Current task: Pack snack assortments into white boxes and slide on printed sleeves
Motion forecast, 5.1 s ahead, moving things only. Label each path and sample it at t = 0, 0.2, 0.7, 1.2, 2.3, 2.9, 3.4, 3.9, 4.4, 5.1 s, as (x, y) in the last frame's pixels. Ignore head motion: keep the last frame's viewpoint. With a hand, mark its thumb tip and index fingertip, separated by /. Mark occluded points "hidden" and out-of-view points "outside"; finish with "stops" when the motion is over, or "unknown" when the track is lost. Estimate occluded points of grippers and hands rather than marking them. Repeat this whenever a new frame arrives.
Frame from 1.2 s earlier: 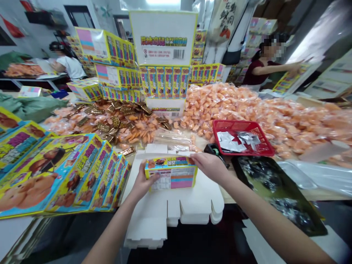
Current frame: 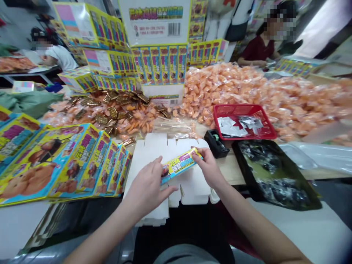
yellow and blue printed snack box: (179, 166) (175, 170) (174, 165) (174, 166) (172, 168) (173, 168) (172, 164) (176, 164) (172, 165) (175, 165)
left hand: (175, 188)/(168, 169) (184, 173)/(190, 153) (180, 167)/(191, 153) (178, 168)/(185, 161) (189, 165)/(184, 160) (174, 174)/(175, 154) (167, 171)/(167, 154) (161, 178)/(167, 174) (158, 185)/(165, 176) (164, 177)/(163, 166)
right hand: (194, 154)/(196, 152) (205, 153)/(204, 144) (224, 142)/(226, 146) unknown

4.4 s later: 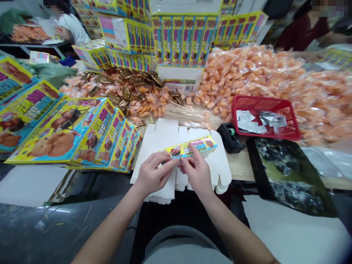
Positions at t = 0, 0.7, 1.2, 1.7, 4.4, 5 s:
yellow and blue printed snack box: (186, 150) (188, 151) (68, 74) (64, 117) stops
printed snack box with white interior: (179, 163) (179, 163) (179, 163) (185, 161) (199, 159) (203, 157)
left hand: (170, 167)/(178, 160) (176, 161)/(177, 150) (80, 147)/(28, 102) (122, 176)/(129, 172) (178, 142)/(175, 139) (178, 139)/(174, 136)
right hand: (181, 157)/(188, 143) (198, 171)/(209, 154) (162, 195)/(158, 183) (182, 157)/(179, 164) (328, 141)/(345, 120) (183, 138)/(180, 136)

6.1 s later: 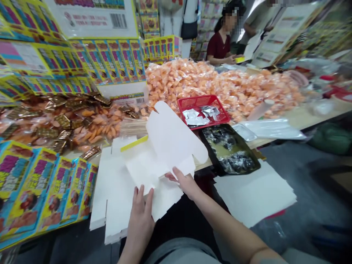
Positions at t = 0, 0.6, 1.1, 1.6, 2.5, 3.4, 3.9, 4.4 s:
printed snack box with white interior: (159, 165) (152, 162) (152, 158) (139, 170) (136, 169) (129, 167) stops
wooden skewers in clear wrapper: hidden hidden hidden hidden hidden (131, 105) (102, 168) (125, 209)
left hand: (151, 209)/(153, 190) (150, 184)/(148, 180) (151, 186)/(147, 187) (148, 199)/(150, 196) (149, 196)/(150, 174) (117, 78)/(118, 81) (82, 151)/(66, 144) (118, 180)/(109, 166)
right hand: (173, 165)/(167, 174) (168, 182)/(171, 181) (155, 181)/(155, 181) unknown

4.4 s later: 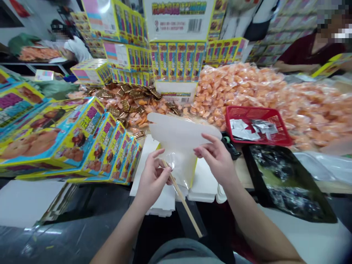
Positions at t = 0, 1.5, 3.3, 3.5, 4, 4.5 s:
printed snack box with white interior: (176, 158) (174, 168) (182, 157) (182, 158) (179, 162) (186, 156)
wooden skewers in clear wrapper: (180, 194) (197, 166) (197, 166) (197, 166) (197, 166) hidden
small foil tray: hidden (312, 161) (174, 163) (173, 163) (171, 165) (177, 162)
small white sachet: hidden hidden hidden hidden (239, 130) (227, 158)
left hand: (173, 167)/(165, 152) (189, 186)/(190, 182) (181, 185)/(178, 178) (180, 185)/(179, 177) (175, 185)/(179, 176) (228, 153)/(222, 151)
right hand: (193, 156)/(192, 141) (308, 167)/(308, 169) unknown

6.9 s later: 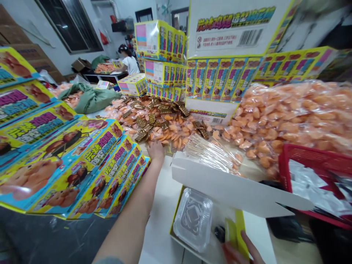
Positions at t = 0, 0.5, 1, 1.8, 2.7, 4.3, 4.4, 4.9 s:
printed snack box with white interior: hidden hidden (213, 227) (213, 223) (210, 223) (208, 217) stops
small red sauce packet: hidden hidden outside hidden (229, 259) (226, 246) stops
gold-brown snack packet: hidden hidden (152, 119) (200, 216) (191, 231) stops
wrapped orange drumstick candy: hidden hidden (164, 114) (238, 259) (195, 215) stops
wrapped orange drumstick candy: hidden hidden hidden hidden hidden (245, 144) (225, 141) (187, 155)

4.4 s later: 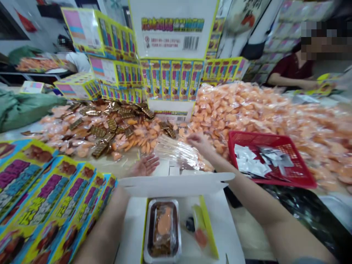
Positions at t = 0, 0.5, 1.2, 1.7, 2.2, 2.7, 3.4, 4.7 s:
printed snack box with white interior: (177, 222) (177, 222) (177, 222) (177, 222) (177, 222) (183, 214) (185, 224) (179, 223)
wrapped orange drumstick candy: (187, 139) (154, 160) (91, 259) (194, 253) (193, 238) (199, 243) hidden hidden
wrapped orange drumstick candy: hidden (193, 131) (201, 225) (199, 224) (199, 224) (199, 224) hidden hidden
left hand: (146, 156)/(152, 157) (160, 163)/(160, 153) outside/(73, 248) (184, 249)/(173, 222) (165, 225)/(167, 205) (150, 191)/(152, 182) (155, 238)/(159, 205) (160, 229)/(155, 201)
right hand: (187, 141)/(187, 142) (199, 136)/(196, 134) (202, 214)/(196, 208) (198, 232)/(192, 214) outside/(196, 245) (216, 197)/(211, 193) (212, 249)/(208, 214) (213, 196)/(216, 202)

